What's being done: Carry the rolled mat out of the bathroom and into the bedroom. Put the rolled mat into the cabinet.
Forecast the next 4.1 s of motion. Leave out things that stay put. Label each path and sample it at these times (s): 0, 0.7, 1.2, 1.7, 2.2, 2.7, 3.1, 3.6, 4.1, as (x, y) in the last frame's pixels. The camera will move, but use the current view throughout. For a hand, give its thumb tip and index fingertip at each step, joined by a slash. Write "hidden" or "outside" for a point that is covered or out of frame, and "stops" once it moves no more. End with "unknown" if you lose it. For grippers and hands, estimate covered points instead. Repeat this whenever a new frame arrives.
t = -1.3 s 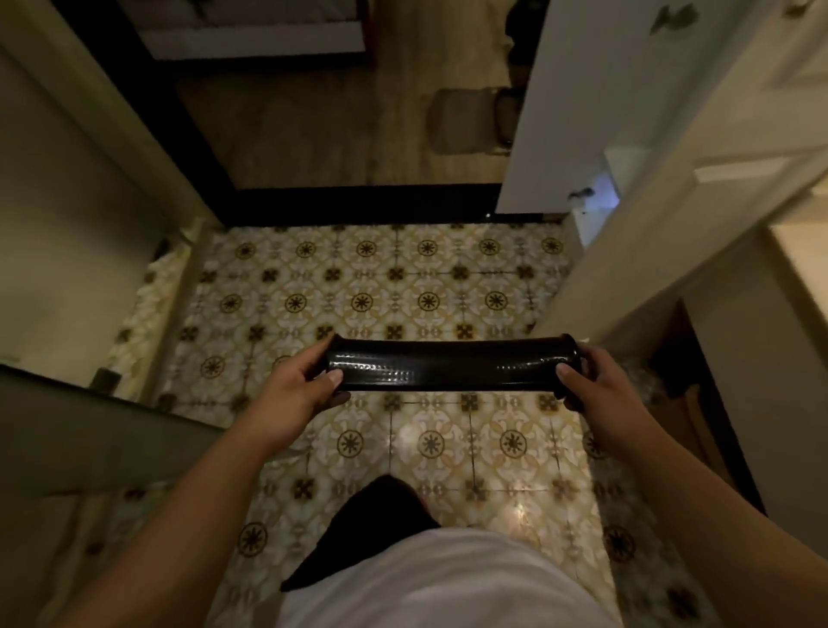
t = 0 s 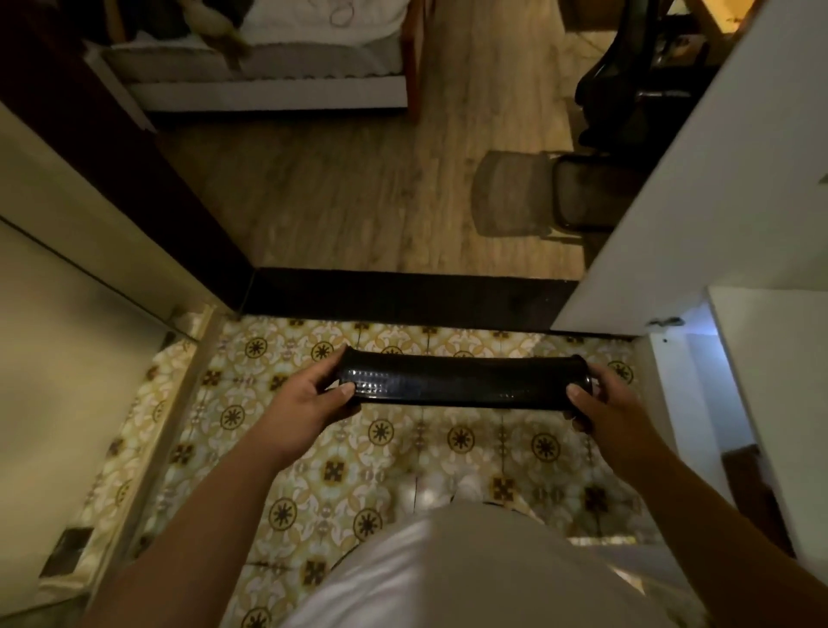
black rolled mat: (466, 381) (599, 258) (686, 264) (784, 306) (749, 358) (695, 389) (692, 384) (683, 380) (692, 377)
left hand: (348, 388)/(350, 348) (511, 223)/(526, 207) (638, 207)/(675, 196) (714, 245)/(756, 240) (702, 307)/(726, 309) (667, 349)/(682, 349) (668, 347)/(689, 343) (663, 353)/(677, 343) (661, 357)/(671, 342)
right hand: (569, 388)/(568, 363) (680, 327)/(692, 318) (712, 375)/(737, 372) (790, 416)/(820, 417) (744, 435)/(760, 443) (697, 436)/(713, 442) (701, 425)/(722, 434) (691, 424)/(691, 429) (693, 378)/(708, 409)

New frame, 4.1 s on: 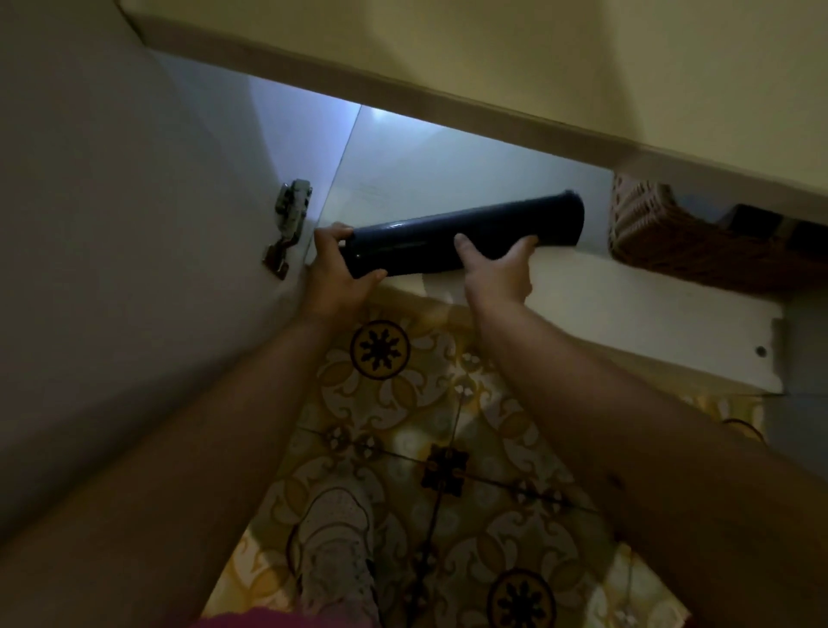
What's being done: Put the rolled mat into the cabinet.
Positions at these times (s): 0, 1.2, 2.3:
black rolled mat: (461, 236) (391, 175) (422, 186)
left hand: (380, 269)/(348, 229) (406, 264)/(365, 244) (422, 276)/(379, 214)
right hand: (462, 233)/(531, 234) (374, 212)/(417, 179) (444, 275)/(476, 245)

